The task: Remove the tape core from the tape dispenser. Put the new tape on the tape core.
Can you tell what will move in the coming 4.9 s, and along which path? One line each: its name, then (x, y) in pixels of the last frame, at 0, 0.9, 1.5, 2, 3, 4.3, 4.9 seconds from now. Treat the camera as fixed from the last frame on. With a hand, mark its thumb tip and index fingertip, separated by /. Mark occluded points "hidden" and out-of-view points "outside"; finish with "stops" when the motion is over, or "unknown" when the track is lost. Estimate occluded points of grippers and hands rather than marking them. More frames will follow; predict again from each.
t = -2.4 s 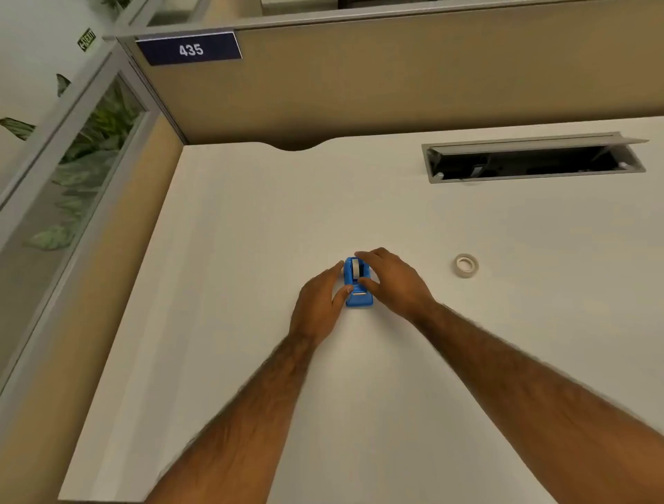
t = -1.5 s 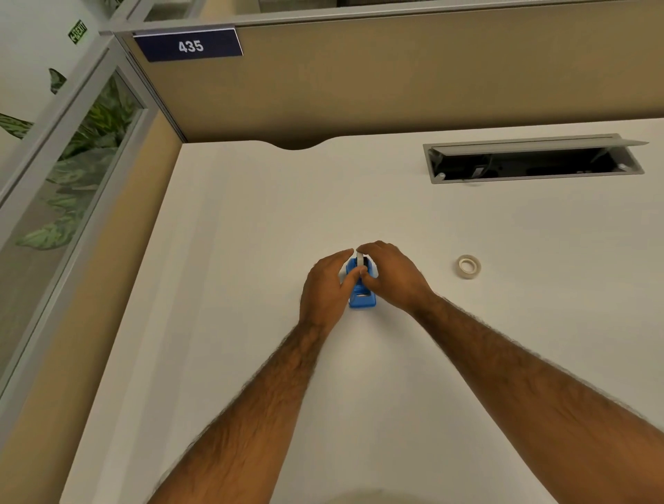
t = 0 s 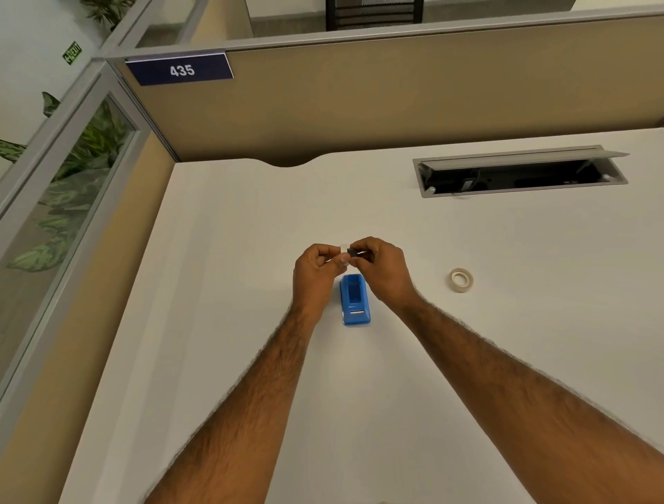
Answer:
small white tape roll: (344, 253) (357, 228) stops
black plastic tape core: (352, 253) (370, 256) (354, 260) (350, 269) (341, 261) (345, 253) (345, 254)
beige tape roll: (460, 280) (460, 280) (460, 280) (460, 280) hidden (354, 255) (351, 255)
left hand: (345, 256)/(339, 253) (363, 236)/(355, 215) (343, 246)/(346, 253) (342, 259)/(346, 268) (337, 265)/(338, 255) (344, 262)/(343, 251) (342, 258)/(343, 248)
right hand: (354, 256)/(353, 248) (370, 257)/(371, 251) (356, 261)/(355, 255) (358, 274)/(351, 263) (452, 289)/(454, 270) (350, 262)/(347, 236) (350, 264)/(345, 238)

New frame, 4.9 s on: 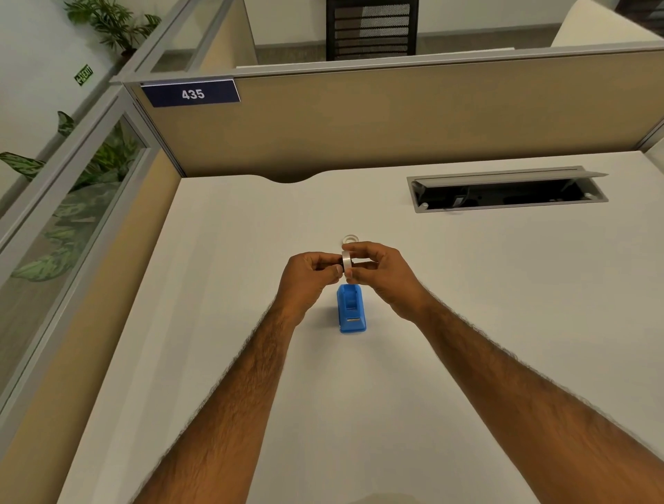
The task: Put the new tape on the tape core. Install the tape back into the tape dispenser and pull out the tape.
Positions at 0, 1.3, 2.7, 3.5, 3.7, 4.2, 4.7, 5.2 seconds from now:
black plastic tape core: (341, 263) (350, 288) hidden hidden hidden hidden hidden hidden
beige tape roll: (347, 264) (354, 288) (349, 292) stops
left hand: (338, 267)/(339, 258) (336, 295)/(330, 276) (350, 300)/(342, 283) (351, 310)/(343, 287) stops
right hand: (346, 272)/(341, 247) (354, 299)/(352, 276) (357, 294)/(354, 273) (350, 284)/(349, 283) (352, 297)/(348, 285) (350, 283)/(350, 283) (354, 286)/(353, 285) (352, 294)/(353, 288)

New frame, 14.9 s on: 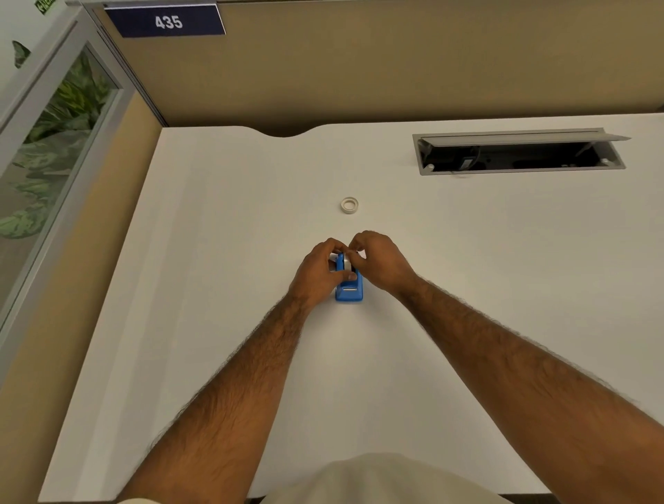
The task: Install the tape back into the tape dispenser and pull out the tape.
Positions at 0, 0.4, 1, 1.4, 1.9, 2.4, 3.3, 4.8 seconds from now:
left hand: (355, 278)/(344, 255) (355, 277)/(345, 255) (354, 278)/(344, 255) (354, 278)/(344, 255) (357, 277)/(346, 254) (351, 297)/(340, 245) (347, 292)/(343, 249) (351, 297)/(345, 246)
right hand: (351, 251)/(353, 254) (348, 251)/(352, 255) (349, 251)/(351, 252) (351, 255)/(346, 254) (350, 250)/(352, 253) (360, 257)/(352, 255) (346, 264)/(345, 274) (349, 284)/(344, 285)

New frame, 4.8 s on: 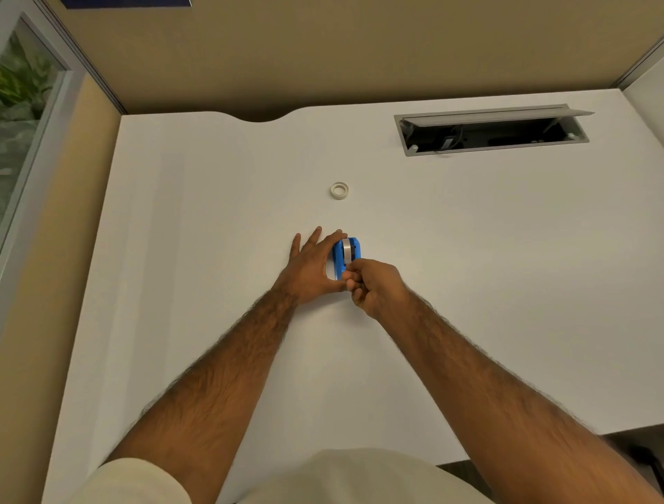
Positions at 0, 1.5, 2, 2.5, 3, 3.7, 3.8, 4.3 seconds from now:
left hand: (354, 283)/(341, 233) (351, 284)/(341, 235) (354, 285)/(341, 235) (346, 288)/(329, 239) (325, 258)/(327, 236) (343, 245)/(344, 234) stops
right hand: (352, 271)/(346, 272) (357, 281)/(350, 286) (358, 279)/(351, 286) (358, 296)/(352, 295) (377, 279)/(372, 270) (375, 261)/(362, 272) (372, 252)/(357, 268) (355, 257)/(344, 265)

